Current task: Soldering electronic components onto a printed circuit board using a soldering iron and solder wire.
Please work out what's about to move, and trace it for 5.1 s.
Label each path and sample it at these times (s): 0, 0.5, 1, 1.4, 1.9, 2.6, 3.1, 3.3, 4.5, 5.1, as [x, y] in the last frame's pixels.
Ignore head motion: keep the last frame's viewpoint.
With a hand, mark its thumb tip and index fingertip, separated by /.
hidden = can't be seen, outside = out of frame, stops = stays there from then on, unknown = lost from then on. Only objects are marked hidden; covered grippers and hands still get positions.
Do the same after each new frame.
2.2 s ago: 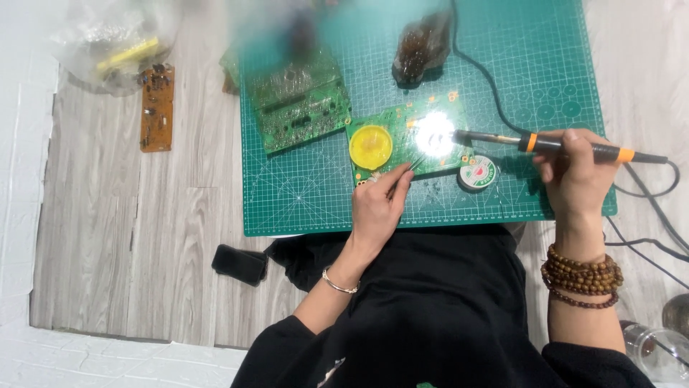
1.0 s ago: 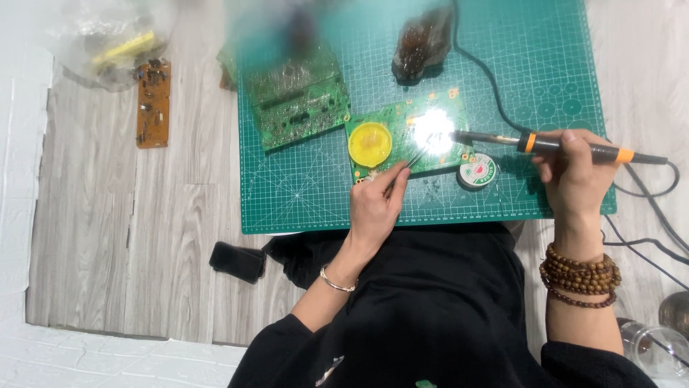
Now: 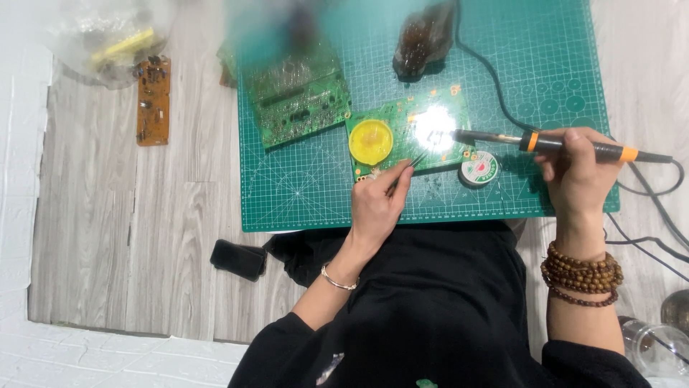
black and orange soldering iron: [548, 143] [549, 146] [534, 169] [526, 184] [527, 187] [525, 186] [539, 172] [545, 180] [538, 165] [547, 162]
left hand: [409, 172]/[409, 162] [410, 173]/[410, 163] [409, 172]/[408, 163] [409, 172]/[408, 163] [409, 173]/[408, 163] [410, 172]/[409, 163] [402, 171]/[401, 159] [399, 168]/[398, 157] stops
right hand: [573, 130]/[549, 139] [573, 132]/[550, 139] [546, 165]/[533, 160] [535, 185]/[529, 173] [537, 188]/[529, 175] [529, 189]/[526, 174] [557, 170]/[539, 164] [570, 173]/[542, 173] [559, 154]/[539, 160] [571, 151]/[550, 160]

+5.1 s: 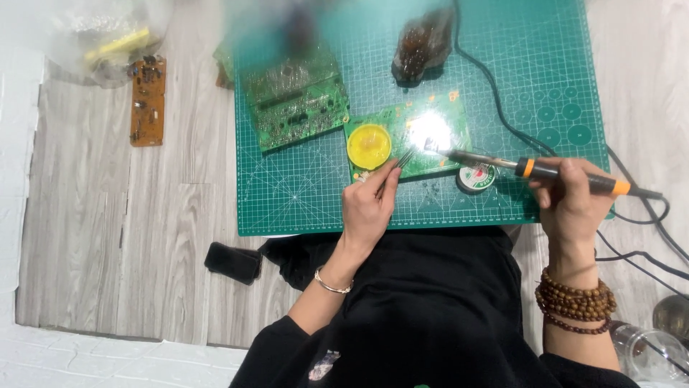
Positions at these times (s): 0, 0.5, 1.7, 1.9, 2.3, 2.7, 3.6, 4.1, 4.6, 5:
black and orange soldering iron: [544, 170] [539, 172] [546, 169] [546, 168] [541, 165] [541, 166] [543, 165] [544, 165] [547, 156] [544, 157]
metal tweezers: [394, 170] [394, 169] [393, 169] [393, 168] [393, 168] [395, 168] [398, 173] [399, 174] [400, 176] [408, 178]
left hand: [397, 173]/[396, 160] [396, 172]/[397, 161] [395, 172]/[396, 161] [396, 172]/[396, 161] [396, 172]/[396, 161] [397, 171]/[397, 162] [400, 174]/[401, 165] [403, 175]/[401, 164] [405, 176]/[405, 165] [412, 176]/[411, 165]
right hand: [568, 161]/[547, 169] [563, 161]/[542, 167] [570, 159]/[547, 167] [569, 159]/[547, 165] [563, 159]/[543, 160] [563, 160]/[542, 158] [566, 161]/[547, 158] [568, 160]/[548, 160] [568, 155]/[548, 146] [567, 153]/[544, 149]

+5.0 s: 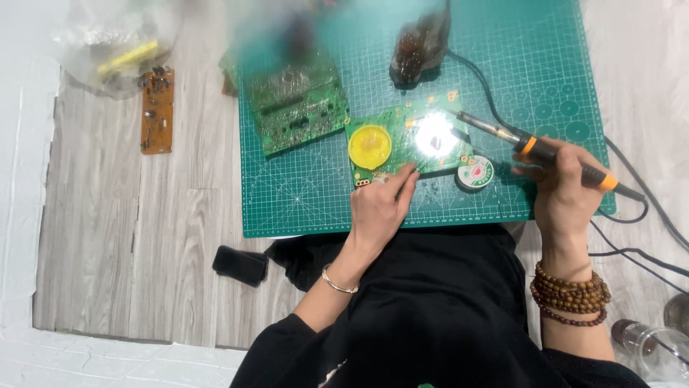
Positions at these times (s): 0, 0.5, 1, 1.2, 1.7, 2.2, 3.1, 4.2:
black and orange soldering iron: [543, 152] [552, 154] [554, 154] [553, 155] [552, 155] [552, 155] [534, 167] [528, 166]
metal tweezers: [408, 177] [400, 161] [395, 163] [396, 155] [399, 159] [421, 165] [396, 156] [403, 155]
left hand: [412, 175]/[410, 164] [405, 160]/[402, 150] [401, 163]/[400, 156] [403, 153]/[399, 146] [405, 158]/[402, 149] [424, 160]/[418, 157] [398, 154]/[396, 148] [403, 155]/[402, 148]
right hand: [565, 147]/[543, 145] [578, 152]/[555, 145] [579, 152]/[555, 147] [578, 152]/[555, 147] [579, 151]/[553, 148] [577, 152]/[554, 149] [549, 165]/[536, 158] [539, 165]/[528, 159]

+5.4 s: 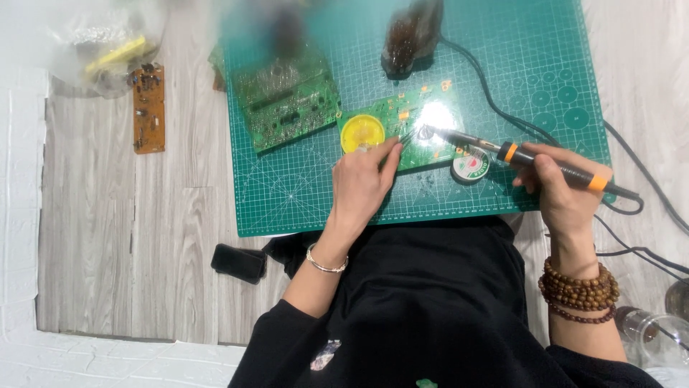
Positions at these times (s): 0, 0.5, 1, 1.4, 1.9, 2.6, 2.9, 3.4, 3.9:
black and orange soldering iron: [525, 156] [527, 158] [527, 158] [525, 160] [524, 160] [528, 167] [527, 167] [531, 169] [533, 172]
metal tweezers: [395, 148] [395, 148] [389, 156] [393, 163] stops
left hand: [396, 147]/[396, 140] [396, 148]/[396, 141] [389, 159]/[386, 150] [391, 166]/[390, 155] stops
right hand: [536, 158]/[528, 148] [539, 159]/[530, 149] [539, 158]/[530, 150] [537, 160]/[528, 152] [536, 161]/[530, 150] [545, 168]/[532, 157] [544, 169]/[533, 159] stops

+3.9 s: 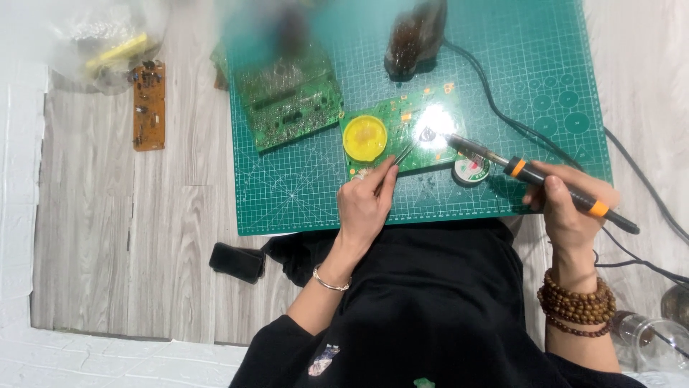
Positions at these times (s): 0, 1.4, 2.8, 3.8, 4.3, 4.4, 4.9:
black and orange soldering iron: [533, 176] [527, 177] [517, 181] [524, 176] [523, 173] [523, 174] [521, 179]
right hand: [548, 176]/[537, 164] [541, 180]/[531, 165] [522, 188]/[520, 171] [536, 180]/[530, 165] [535, 177]/[527, 163] [533, 177]/[527, 162] [531, 182]/[524, 167]

